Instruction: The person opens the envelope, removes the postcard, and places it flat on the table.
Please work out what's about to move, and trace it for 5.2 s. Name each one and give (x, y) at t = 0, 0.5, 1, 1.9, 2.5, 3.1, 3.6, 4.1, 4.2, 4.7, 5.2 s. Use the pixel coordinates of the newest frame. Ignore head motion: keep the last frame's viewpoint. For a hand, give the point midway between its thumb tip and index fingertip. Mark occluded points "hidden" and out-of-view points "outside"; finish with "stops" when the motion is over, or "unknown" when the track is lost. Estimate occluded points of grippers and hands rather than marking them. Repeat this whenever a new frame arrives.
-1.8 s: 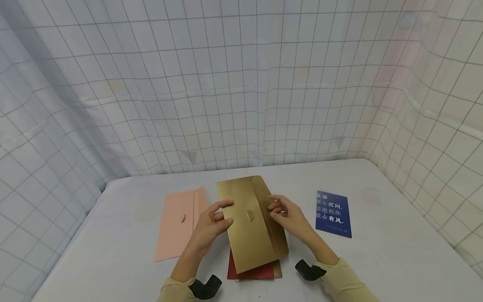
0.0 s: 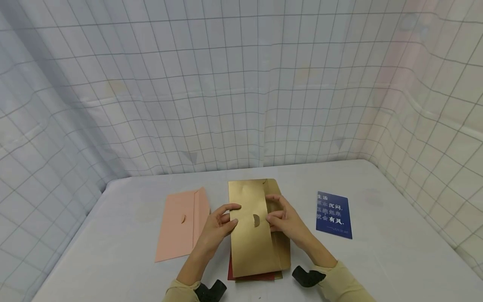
right hand: (257, 207) (252, 213) (252, 216) (254, 217) (254, 217) (255, 217) (255, 214) stops

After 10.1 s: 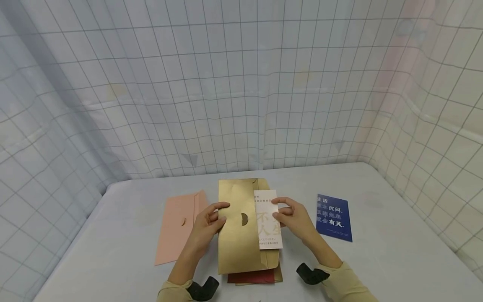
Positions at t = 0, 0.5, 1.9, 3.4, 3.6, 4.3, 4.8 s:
gold envelope: (245, 224) (244, 224) (239, 223) (233, 220) (232, 220) (230, 220) (226, 219)
white postcard with gold characters: (267, 220) (268, 219) (268, 216) (269, 214) (270, 213) (273, 211) (276, 208)
left hand: (220, 211) (219, 211) (215, 210) (209, 208) unknown
right hand: (265, 208) (265, 208) (270, 205) (273, 203) (274, 202) (277, 199) (280, 197)

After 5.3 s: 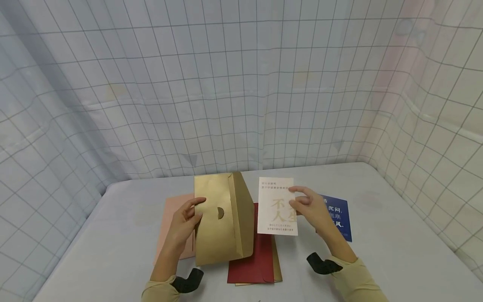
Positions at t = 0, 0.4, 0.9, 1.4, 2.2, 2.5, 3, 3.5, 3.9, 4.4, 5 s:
gold envelope: (223, 217) (219, 217) (216, 216) (212, 216) (205, 216) (204, 216) (199, 218) (194, 219) (191, 220) (187, 221) (183, 223)
white postcard with gold characters: (278, 206) (280, 204) (284, 202) (289, 200) (296, 196) (299, 196) (306, 194) (318, 191) (323, 192) (328, 195) (330, 204)
left hand: (196, 206) (193, 205) (190, 204) (185, 203) (179, 204) (177, 205) (172, 206) (167, 207) (164, 208) (160, 211) (155, 213)
right hand: (282, 195) (285, 193) (289, 191) (294, 188) (302, 186) (304, 185) (312, 185) (325, 183) (330, 184) (333, 188) (334, 197)

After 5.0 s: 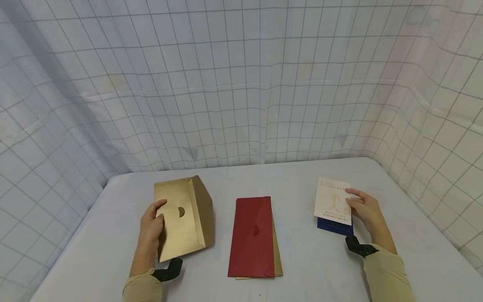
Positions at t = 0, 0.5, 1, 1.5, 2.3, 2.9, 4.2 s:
white postcard with gold characters: (333, 200) (333, 206) (333, 208) (335, 209) (327, 209) stops
left hand: (156, 207) (157, 212) (160, 211) (157, 210) (156, 209) (165, 206) (195, 205)
right hand: (337, 194) (338, 199) (338, 201) (339, 203) (345, 203) (342, 199) (324, 195)

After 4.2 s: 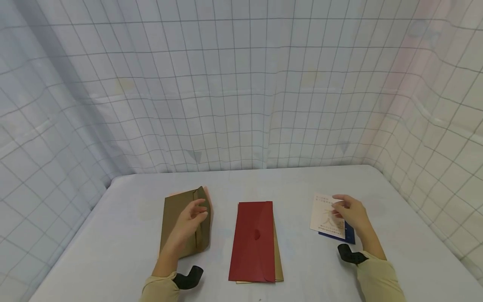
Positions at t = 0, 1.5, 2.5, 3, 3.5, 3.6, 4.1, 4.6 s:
left hand: (198, 207) (218, 214) (222, 218) stops
right hand: (326, 201) (315, 197) (297, 204) (293, 206) (286, 211) (284, 213) (273, 220) (270, 222)

